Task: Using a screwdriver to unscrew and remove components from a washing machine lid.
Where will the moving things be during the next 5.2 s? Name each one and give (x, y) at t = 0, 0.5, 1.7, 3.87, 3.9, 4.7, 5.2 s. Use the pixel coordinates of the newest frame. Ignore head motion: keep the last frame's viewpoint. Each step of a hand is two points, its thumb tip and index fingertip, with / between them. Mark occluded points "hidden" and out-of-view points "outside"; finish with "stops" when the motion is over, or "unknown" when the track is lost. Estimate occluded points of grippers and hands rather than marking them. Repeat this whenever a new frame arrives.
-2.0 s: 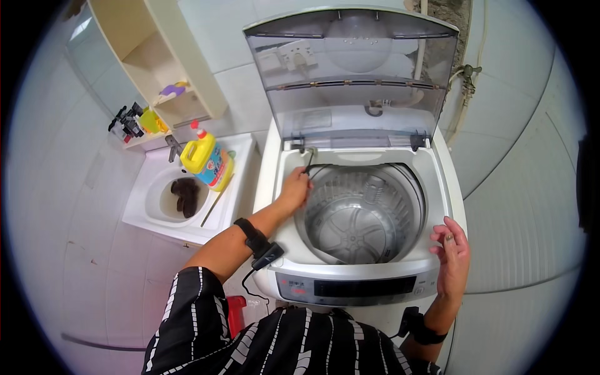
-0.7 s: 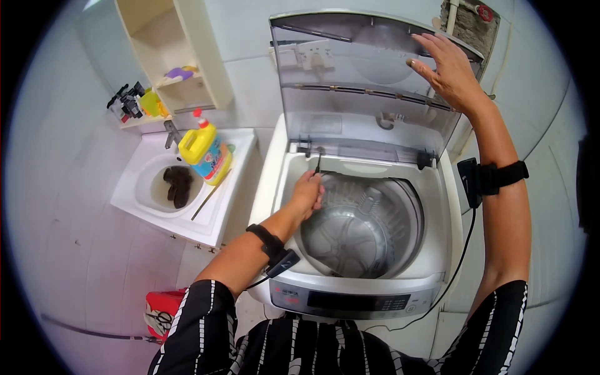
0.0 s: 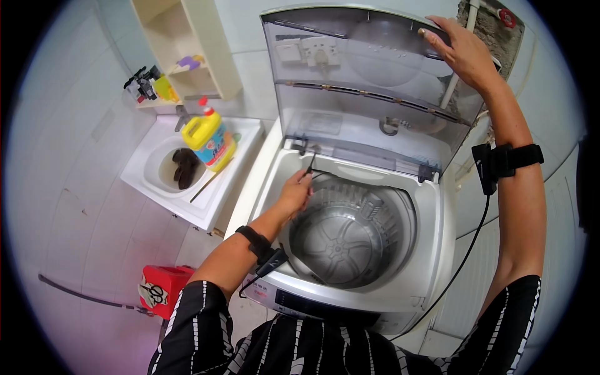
green and black screwdriver: (308, 171) (306, 172) (310, 173) (314, 180) (315, 180) (316, 182) (315, 175)
left hand: (310, 175)/(314, 172) (309, 176)/(309, 167) (311, 177)/(310, 169) (315, 186)/(312, 177) (316, 186)/(312, 175) (316, 190)/(314, 181) (317, 180)/(315, 170)

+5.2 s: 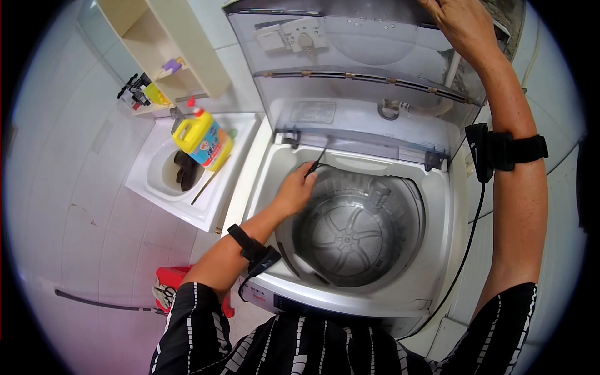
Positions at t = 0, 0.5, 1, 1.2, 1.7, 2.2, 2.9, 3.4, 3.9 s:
green and black screwdriver: (313, 168) (310, 162) (313, 162) (315, 161) (316, 160) (321, 161) (335, 162) (397, 173) (398, 177)
translucent gray washing machine lid: (364, 77) (364, 78) (363, 78) (363, 78) (364, 78) (364, 78) (369, 79) (384, 80) (386, 81)
left hand: (315, 174)/(313, 162) (309, 169)/(309, 156) (314, 169)/(314, 158) (315, 169)/(316, 157) (317, 167)/(319, 157) (322, 169)/(327, 163) (337, 168)/(340, 158) (396, 180)/(394, 170) (400, 182)/(398, 173)

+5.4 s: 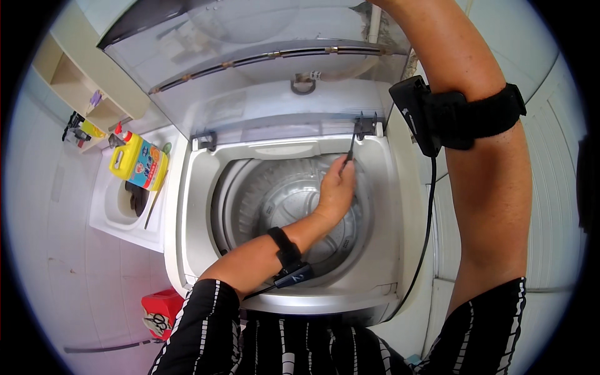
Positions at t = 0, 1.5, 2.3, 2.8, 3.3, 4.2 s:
green and black screwdriver: (348, 157) (325, 150) (334, 132) (313, 131) (300, 141) (280, 203)
translucent gray washing machine lid: (276, 54) (262, 57) hidden hidden (281, 49) (269, 50)
left hand: (352, 163)/(355, 161) (319, 159)/(323, 144) (325, 137)/(333, 125) (304, 136)/(311, 122) (293, 149)/(294, 132) (273, 212)/(272, 192)

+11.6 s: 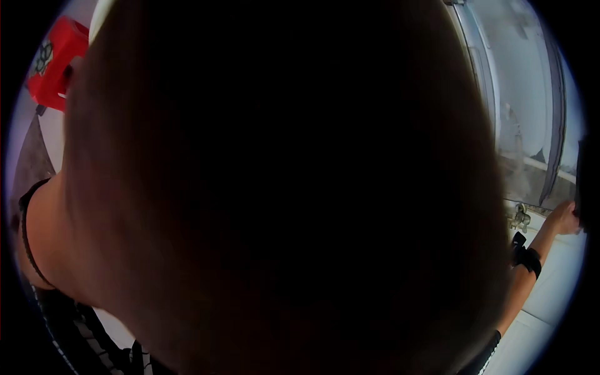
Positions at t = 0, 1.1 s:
translucent gray washing machine lid: (520, 112) (523, 124)
left hand: (375, 180)/(406, 162) (440, 80)/(402, 67)

